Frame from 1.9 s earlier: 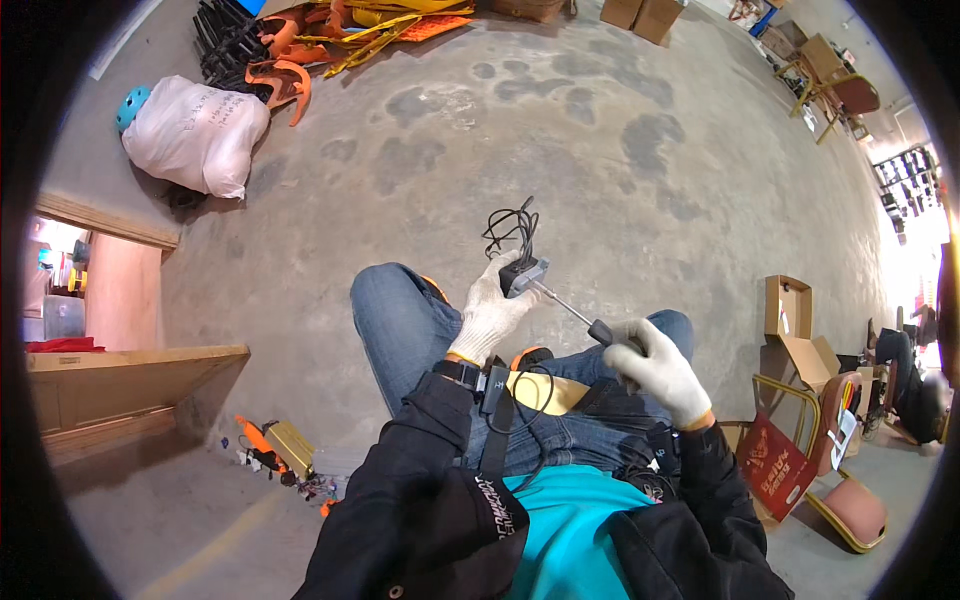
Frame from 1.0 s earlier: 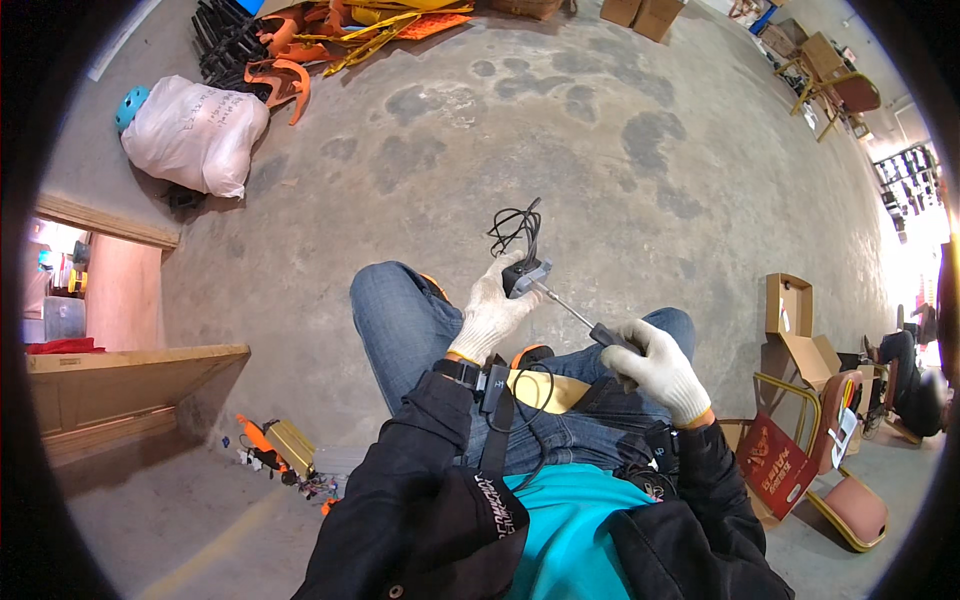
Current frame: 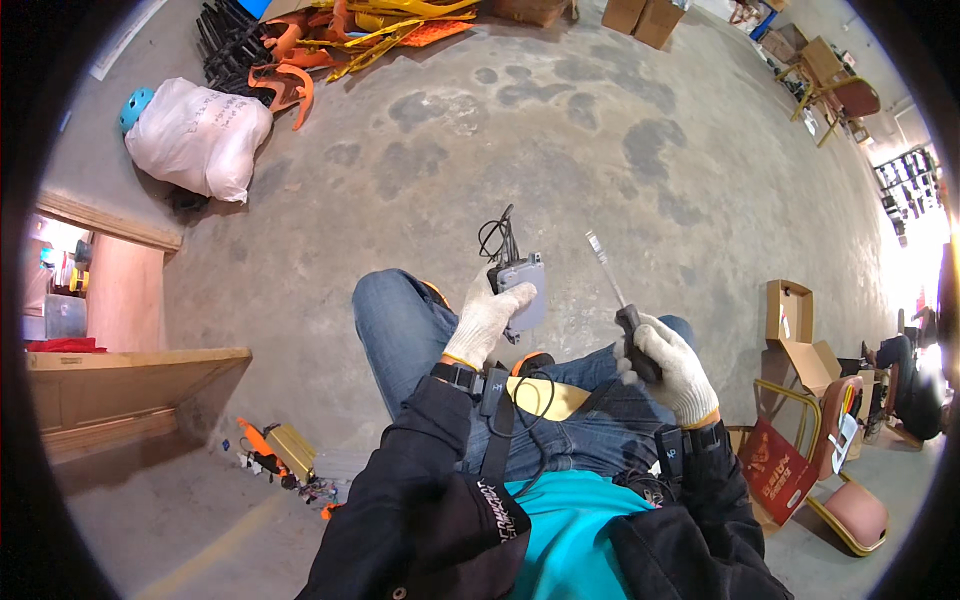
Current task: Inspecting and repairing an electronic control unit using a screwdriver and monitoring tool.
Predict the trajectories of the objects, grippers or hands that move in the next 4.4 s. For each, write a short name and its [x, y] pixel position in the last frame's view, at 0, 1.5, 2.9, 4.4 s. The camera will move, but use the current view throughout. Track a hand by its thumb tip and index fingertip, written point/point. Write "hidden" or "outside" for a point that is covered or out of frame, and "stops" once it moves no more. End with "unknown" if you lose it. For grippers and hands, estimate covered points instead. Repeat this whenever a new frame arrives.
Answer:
gray control unit with black cables: [522, 289] [560, 315] [525, 291] [543, 292]
screwdriver with black and red handle: [624, 307] [612, 290] [583, 287] [595, 263]
left hand: [531, 291]/[519, 268] [544, 312]/[551, 297] [526, 286]/[517, 284] [540, 291]/[537, 272]
right hand: [636, 338]/[622, 337] [594, 320]/[590, 323] [578, 292]/[581, 294] [575, 273]/[581, 284]

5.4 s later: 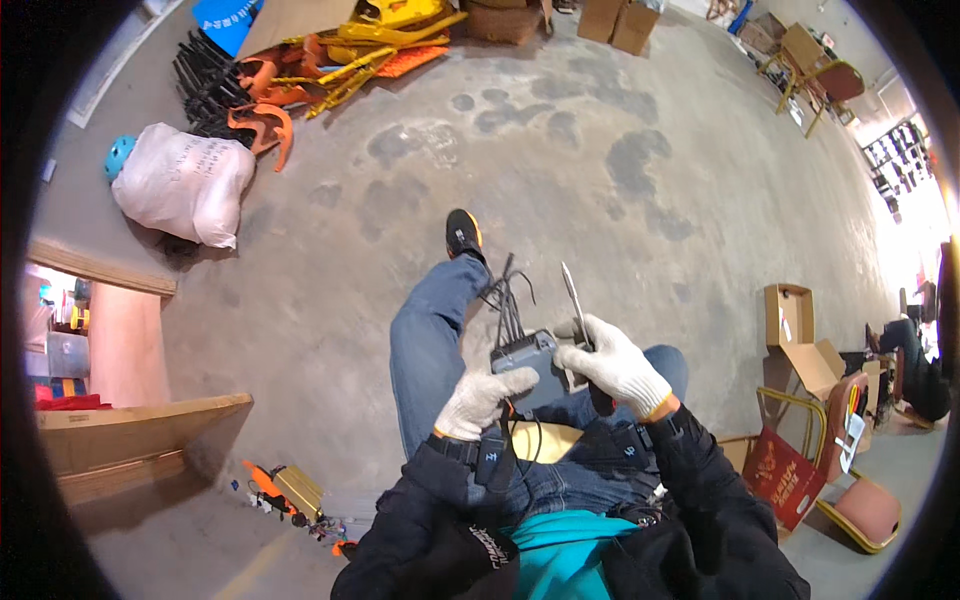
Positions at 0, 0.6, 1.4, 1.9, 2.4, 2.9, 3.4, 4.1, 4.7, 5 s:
gray control unit with black cables: [531, 371] [534, 387] [526, 380] [507, 394] [521, 390] [497, 352] [488, 342] [493, 345] [494, 348] [491, 340]
screwdriver with black and red handle: [585, 337] [580, 352] [573, 346] [556, 354] [569, 350] [598, 366] [605, 353] [587, 359] [589, 368] [587, 374]
left hand: [535, 376]/[531, 335] [530, 374]/[549, 352] [518, 371]/[539, 348] [495, 387]/[520, 367] [513, 390]/[537, 358] [495, 351]/[495, 324] [488, 343]/[482, 316] [498, 351]/[480, 320] [498, 352]/[495, 328] [493, 342]/[491, 329]
right hand: [560, 352]/[559, 345] [558, 360]/[549, 356] [546, 351]/[533, 345] [528, 367]/[518, 356] [548, 360]/[537, 347] [593, 385]/[587, 364] [627, 384]/[632, 350] [617, 395]/[626, 361] [620, 401]/[630, 366] [615, 404]/[625, 370]

